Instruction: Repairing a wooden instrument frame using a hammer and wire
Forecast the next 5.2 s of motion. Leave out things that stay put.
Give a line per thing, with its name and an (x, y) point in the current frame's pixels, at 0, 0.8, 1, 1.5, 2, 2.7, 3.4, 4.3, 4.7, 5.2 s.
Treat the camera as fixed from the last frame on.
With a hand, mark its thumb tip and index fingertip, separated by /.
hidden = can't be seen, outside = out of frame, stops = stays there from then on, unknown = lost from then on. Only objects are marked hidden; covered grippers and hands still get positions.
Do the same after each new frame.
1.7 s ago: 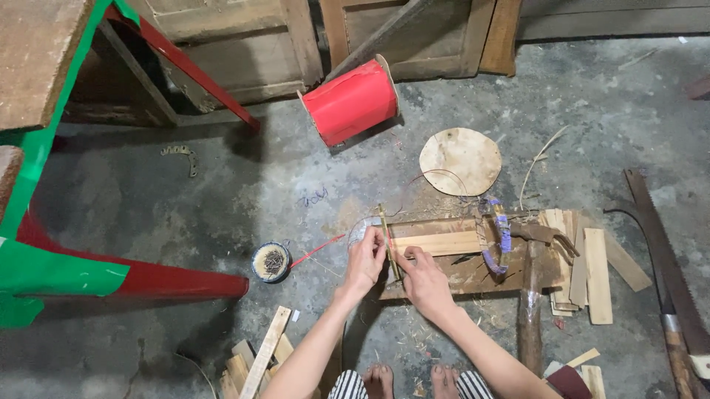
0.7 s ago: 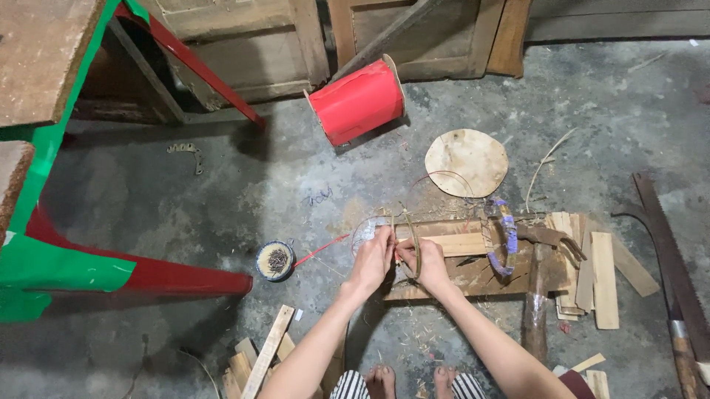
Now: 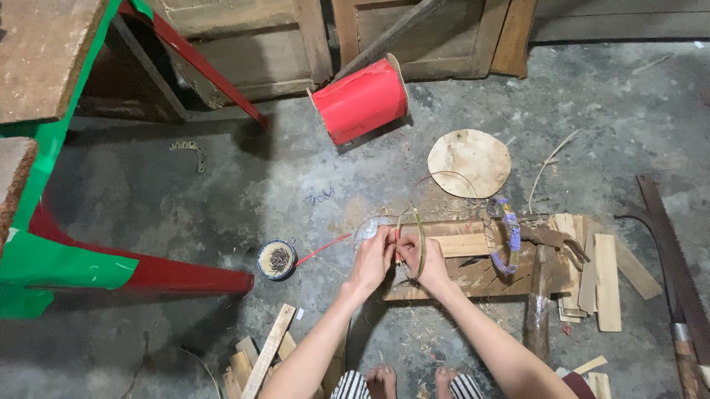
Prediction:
left hand: (392, 248)/(391, 242) (397, 258)/(397, 250) (397, 255)/(396, 244) (402, 258)/(394, 243) (396, 254)/(390, 242) (396, 255)/(390, 243) (396, 254)/(397, 243) (403, 258)/(404, 250) (400, 254)/(400, 251) (402, 252)/(398, 248)

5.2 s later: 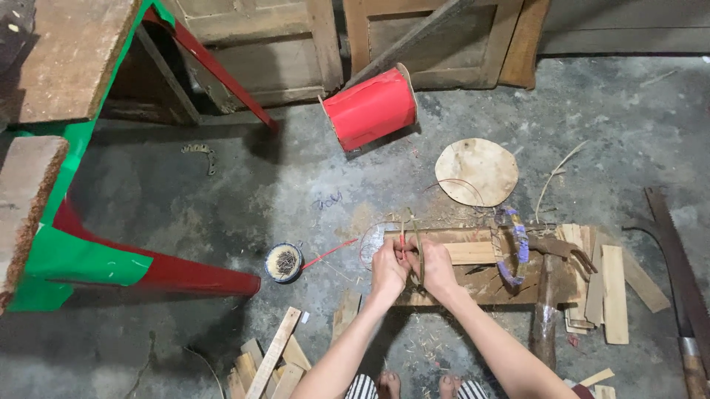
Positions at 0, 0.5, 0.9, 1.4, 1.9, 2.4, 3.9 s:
left hand: (407, 255)/(404, 252) (406, 258)/(407, 250) (408, 258)/(401, 246) (405, 256)/(389, 238) (406, 261)/(403, 244) (403, 258)/(406, 249) (404, 259)/(409, 252)

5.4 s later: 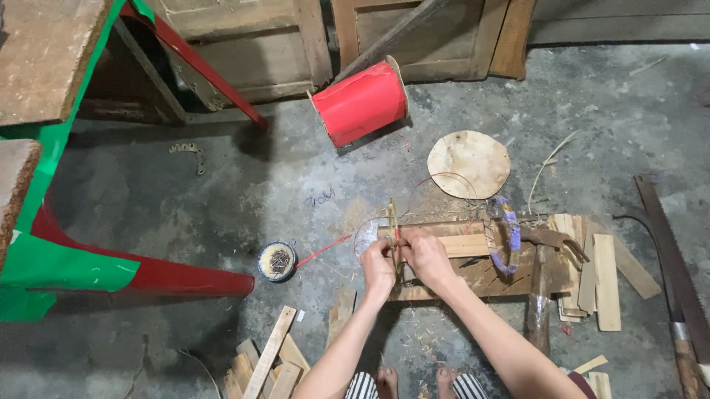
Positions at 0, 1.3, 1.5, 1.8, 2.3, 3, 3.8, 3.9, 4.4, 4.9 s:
claw hammer with wooden handle: (540, 287) (540, 287) (540, 287) (540, 287) (540, 287) (551, 296) (447, 292) (445, 292) (437, 293) (436, 290)
left hand: (399, 249)/(398, 244) (401, 250)/(402, 250) (403, 249)/(400, 251) (399, 250)/(398, 249) (398, 254)/(395, 252) (400, 253)/(397, 251) (380, 245)/(390, 246) (379, 246)/(390, 246) (394, 253)/(392, 247) (397, 255)/(393, 248)
right hand: (406, 250)/(404, 249) (403, 248)/(396, 242) (409, 249)/(403, 242) (442, 267)/(438, 261) (550, 328)/(547, 313) (530, 317)/(530, 321) (445, 324)/(452, 286) (442, 323)/(448, 285) stops

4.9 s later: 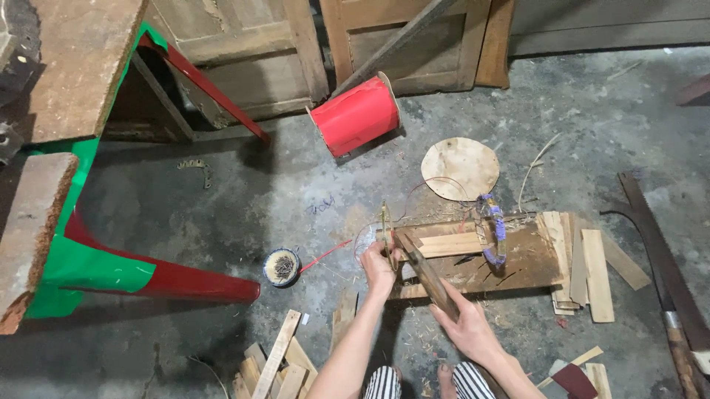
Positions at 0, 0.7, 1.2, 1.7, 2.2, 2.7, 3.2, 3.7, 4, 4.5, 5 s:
claw hammer with wooden handle: (433, 284) (439, 285) (470, 325) (572, 268) (540, 273) stops
right hand: (435, 313)/(439, 280) (441, 314)/(447, 281) (482, 363)/(480, 316) (549, 282)/(594, 255) (533, 293)/(553, 263) (441, 257)/(434, 249) (401, 250)/(393, 248) stops

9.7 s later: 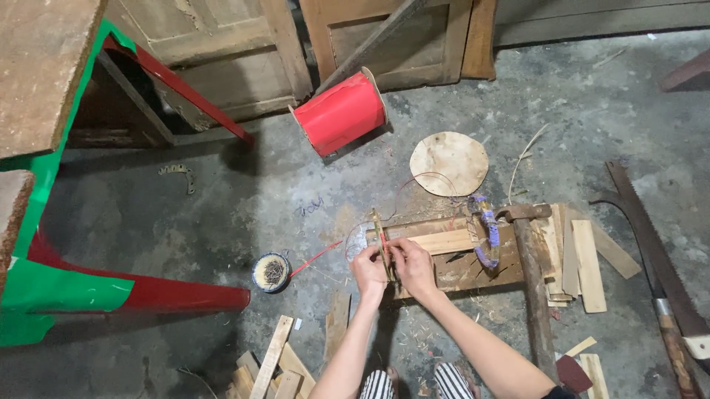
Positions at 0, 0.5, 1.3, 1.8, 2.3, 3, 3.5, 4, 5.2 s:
right hand: (393, 250)/(388, 247) (392, 247)/(387, 246) (393, 252)/(387, 250) (391, 254)/(386, 251) (389, 257)/(387, 255) (395, 253)/(391, 250) (357, 241)/(354, 222) (379, 234)/(372, 221) (547, 292)/(567, 264)

